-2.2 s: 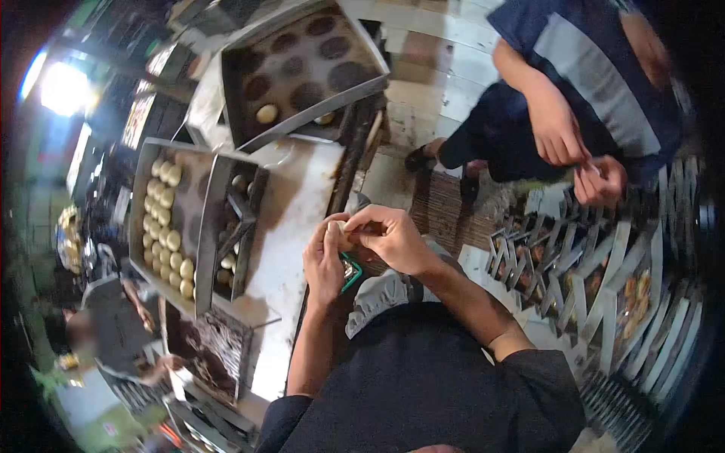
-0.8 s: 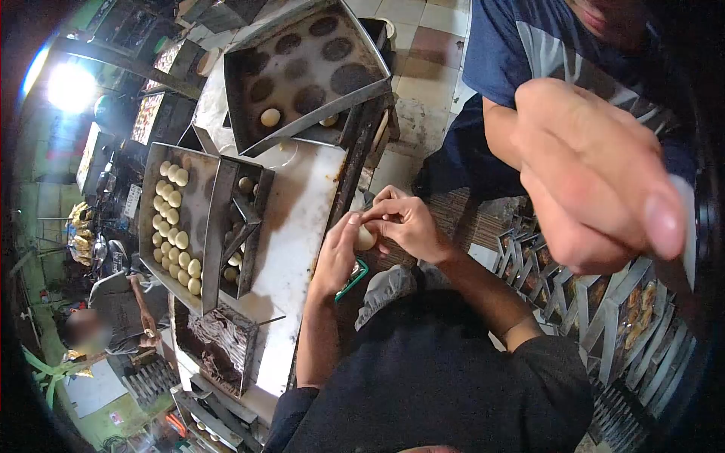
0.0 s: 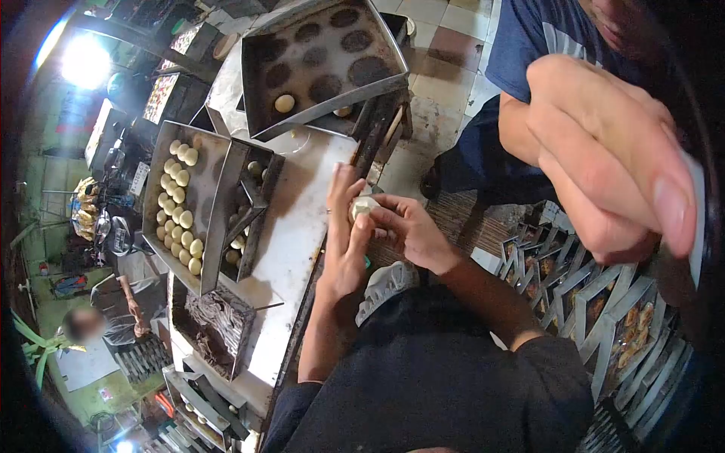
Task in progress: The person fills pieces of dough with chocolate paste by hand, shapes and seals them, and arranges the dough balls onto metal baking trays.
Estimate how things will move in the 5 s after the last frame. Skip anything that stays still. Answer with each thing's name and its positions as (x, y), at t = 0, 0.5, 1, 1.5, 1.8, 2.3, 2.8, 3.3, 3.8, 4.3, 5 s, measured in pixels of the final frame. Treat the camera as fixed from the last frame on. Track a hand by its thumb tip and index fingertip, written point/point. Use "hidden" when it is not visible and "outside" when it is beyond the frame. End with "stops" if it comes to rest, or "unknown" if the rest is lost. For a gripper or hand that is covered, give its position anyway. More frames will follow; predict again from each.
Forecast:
pale dough ball: (364, 208) (369, 199) (367, 205) hidden hidden hidden hidden hidden hidden hidden (354, 220)
left hand: (367, 212)/(357, 176) (364, 217)/(358, 197) (363, 221)/(356, 210) (352, 220)/(347, 216) (351, 217)/(348, 214) (351, 215)/(345, 206) (349, 223)/(348, 214) (352, 228)/(351, 218) (352, 226)/(348, 219) (349, 229)/(344, 225) (343, 232)/(339, 227)
right hand: (374, 208)/(357, 205) (376, 201)/(365, 191) (375, 204)/(363, 196) (370, 207)/(356, 199) (368, 209)/(355, 203) (365, 206)/(353, 200) (365, 211)/(352, 207) (363, 217)/(350, 215) (364, 217)/(351, 216) (360, 223)/(349, 217) (354, 222)/(346, 215)

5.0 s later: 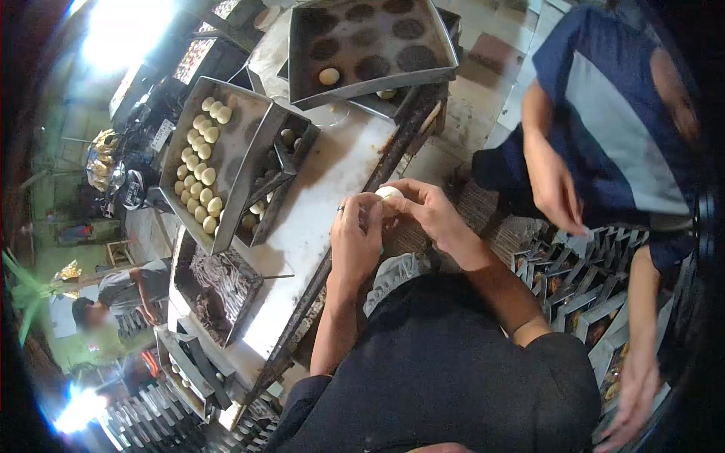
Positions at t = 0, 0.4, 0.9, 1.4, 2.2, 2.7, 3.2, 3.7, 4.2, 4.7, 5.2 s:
pale dough ball: (389, 197) (363, 96) (368, 64) stops
pale dough ball: (215, 206) (215, 206) (215, 206) (188, 217) (252, 343) (241, 348) (228, 303) (228, 320) (263, 357) (298, 332) (347, 166)
thin metal spoon: (276, 276) (276, 276) (276, 276) (276, 276) (276, 276) (254, 270) (234, 294) (264, 260) stops
left hand: (378, 207)/(373, 202) (344, 226)/(335, 210) (293, 293)/(291, 286) (245, 303)/(249, 293) (244, 342)/(244, 339) (235, 351)/(234, 343) (219, 314)/(220, 302) (223, 327)/(221, 318) (249, 366)/(246, 357) (283, 356)/(278, 337) (322, 157)/(339, 163)
right hand: (391, 198)/(382, 191) (364, 99)/(358, 81) (232, 196)/(230, 192) (185, 220)/(186, 215) (235, 281)/(231, 278) (236, 285)/(237, 284) (218, 307)/(218, 306) (225, 304)/(221, 302) (258, 362)/(251, 360) (288, 343)/(282, 338) (341, 160)/(330, 155)

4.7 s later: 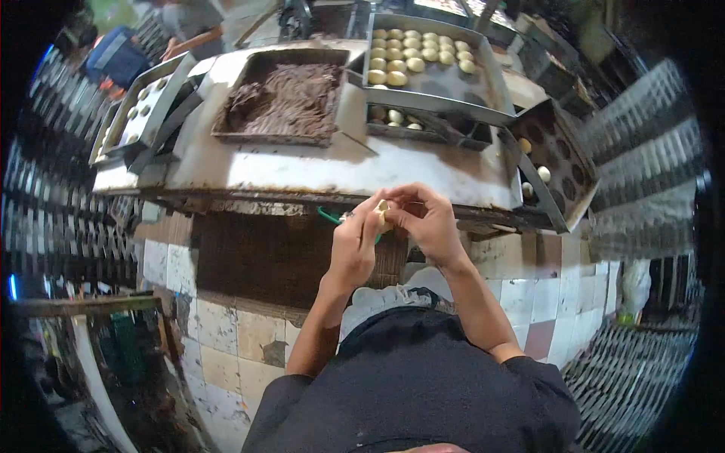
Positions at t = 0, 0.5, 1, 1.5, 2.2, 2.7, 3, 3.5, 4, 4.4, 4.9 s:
pale dough ball: (383, 214) (506, 193) (537, 195) (559, 196) stops
pale dough ball: (397, 78) (397, 78) (397, 78) (393, 100) (386, 144) (252, 170) (214, 168) (221, 148) (234, 178) (230, 176) (199, 153)
thin metal spoon: (357, 142) (357, 142) (357, 142) (357, 142) (357, 142) (350, 138) (320, 117) (312, 124) (305, 114) (299, 106) (293, 97)
left hand: (376, 212)/(382, 197) (525, 178)/(516, 189) (552, 163)/(552, 158) (421, 73)/(414, 65) (380, 141)/(387, 140) (243, 170)/(252, 162) (214, 164)/(221, 158) (221, 149)/(226, 144) (234, 178)/(237, 175) (231, 175)/(236, 175) (202, 154)/(206, 153)
right hand: (392, 211)/(391, 202) (518, 189)/(516, 180) (559, 165)/(539, 156) (560, 180)/(563, 182) (452, 200)/(447, 200) (353, 144)/(359, 132) (321, 115)/(320, 109) (311, 119)/(310, 117) (300, 100)/(302, 99) (293, 96)/(295, 95) (286, 98)/(289, 96)

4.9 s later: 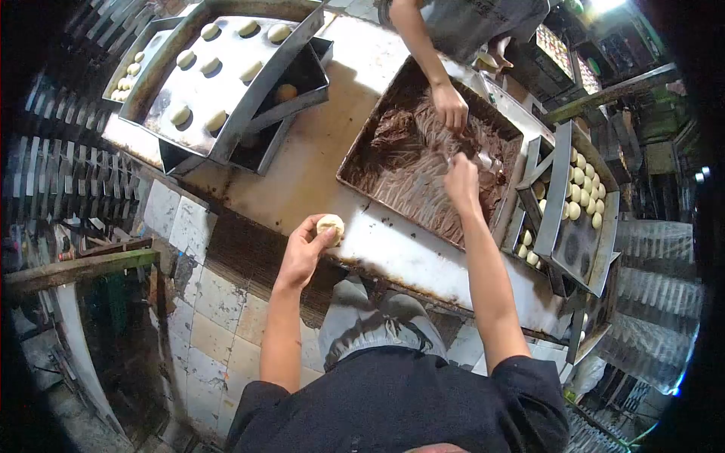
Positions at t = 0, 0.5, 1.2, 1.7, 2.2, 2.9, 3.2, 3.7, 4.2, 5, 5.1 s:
pale dough ball: (330, 229) (440, 234) (482, 312) (478, 350) (524, 344) (569, 311) (582, 299) (597, 284) stops
pale dough ball: (573, 211) (573, 211) (573, 211) (573, 211) (573, 211) (573, 211) (573, 211) (574, 211) (509, 296) (347, 281) (345, 279)
thin metal spoon: (450, 162) (455, 236) (477, 255) (489, 264) (489, 264) (489, 264) (489, 264) hidden hidden (389, 167) (391, 169)
left hand: (333, 230)/(334, 221) (451, 238)/(454, 239) (505, 348)/(502, 322) (500, 385)/(496, 374) (553, 377)/(552, 363) (573, 336)/(568, 335) (597, 332)/(601, 323) (571, 216)/(577, 199) (507, 303)/(506, 287) (350, 283)/(347, 269) (348, 281)/(344, 266)
right hand: (450, 168)/(452, 165) (461, 249)/(465, 247) (513, 349)/(510, 321) (498, 392)/(503, 382) (548, 370)/(551, 364) (572, 336)/(572, 325) (590, 332)/(586, 322) (608, 305)/(608, 300) (512, 299)/(512, 289) (397, 175)/(389, 167) (401, 181)/(397, 177)

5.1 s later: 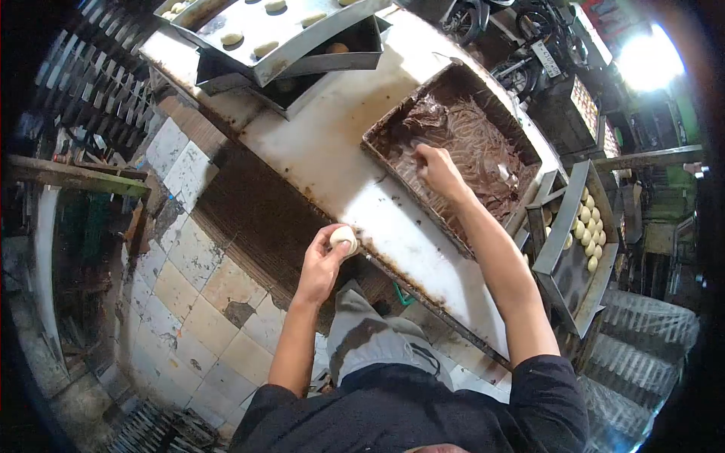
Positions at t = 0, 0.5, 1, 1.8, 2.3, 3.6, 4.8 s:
pale dough ball: (343, 240) (470, 225) (503, 328) (472, 378) (396, 364) (572, 352) (571, 351)
pale dough ball: (546, 265) (546, 265) (546, 265) hidden hidden (560, 248) (373, 241)
thin metal spoon: (413, 153) (473, 236) hidden hidden (489, 268) (489, 268) (425, 145)
left hand: (346, 242)/(345, 227) (459, 212)/(477, 214) (517, 355)/(515, 328) (481, 408)/(479, 390) (387, 383)/(394, 368) (557, 266)/(557, 253) (376, 243)/(380, 222)
right hand: (422, 163)/(419, 159) (489, 250)/(492, 250) (528, 346)/(526, 321) (481, 396)/(480, 389) (400, 390)/(397, 379) (576, 356)/(580, 353) (435, 159)/(434, 147)

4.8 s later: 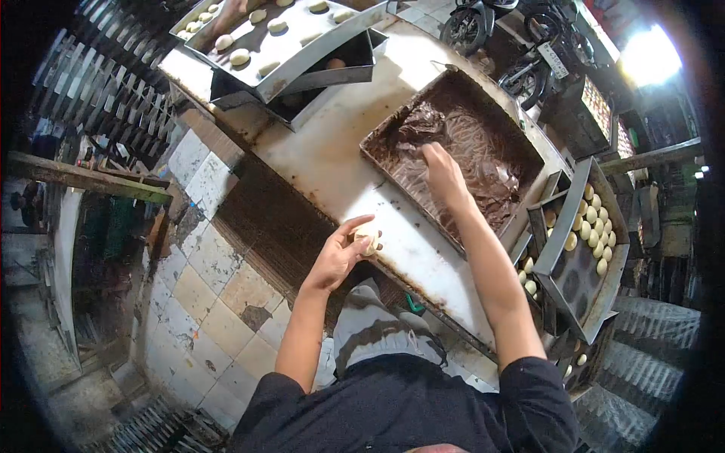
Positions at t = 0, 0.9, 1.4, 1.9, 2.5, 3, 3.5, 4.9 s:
pale dough ball: (366, 240) (447, 232) (513, 307) (496, 392) (469, 420) (549, 406) hidden (579, 371)
pale dough ball: (570, 241) (570, 241) (570, 241) (570, 241) (570, 241) (570, 241) (570, 241) (392, 245)
thin metal spoon: (421, 151) (453, 224) (482, 260) (486, 273) (486, 273) (486, 273) (486, 273) (492, 194)
left hand: (368, 241)/(373, 223) (446, 225)/(453, 226) (505, 308)/(502, 287) (492, 378)/(498, 362) (466, 411)/(475, 399) (547, 388)/(541, 389) (583, 393)/(596, 376) (396, 241)/(393, 227)
right hand: (428, 163)/(426, 151) (462, 234)/(464, 233) (498, 282)/(499, 271) (500, 392)/(507, 383) (471, 407)/(474, 402) (546, 395)/(546, 393) (577, 389)/(577, 380) (494, 210)/(496, 206)

